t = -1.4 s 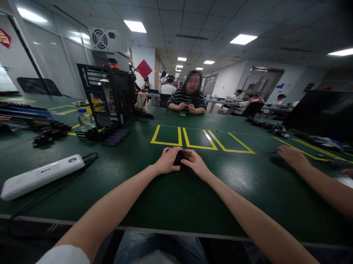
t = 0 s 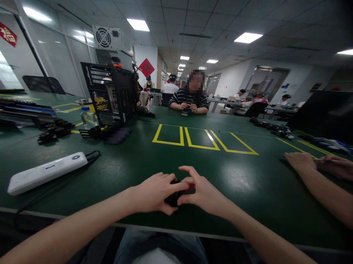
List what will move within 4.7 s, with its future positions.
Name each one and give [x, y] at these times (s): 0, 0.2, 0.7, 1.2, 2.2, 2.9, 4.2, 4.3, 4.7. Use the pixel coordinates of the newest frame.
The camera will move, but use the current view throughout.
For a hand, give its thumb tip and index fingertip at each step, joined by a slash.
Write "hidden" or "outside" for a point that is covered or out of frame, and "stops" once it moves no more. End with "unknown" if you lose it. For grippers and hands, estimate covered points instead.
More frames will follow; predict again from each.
stack of small black plastic pieces: [174, 197] [164, 205] [83, 178] [80, 177] [184, 153] [184, 156] stops
left hand: [176, 208]/[189, 186] [167, 219]/[176, 198] [97, 180]/[93, 170] [91, 178]/[87, 166] [188, 159]/[189, 148] [187, 165]/[188, 149] stops
right hand: [180, 202]/[179, 169] [167, 213]/[170, 176] [201, 169]/[198, 159] [204, 172]/[202, 164] [187, 150]/[185, 147] [187, 158]/[186, 153] stops

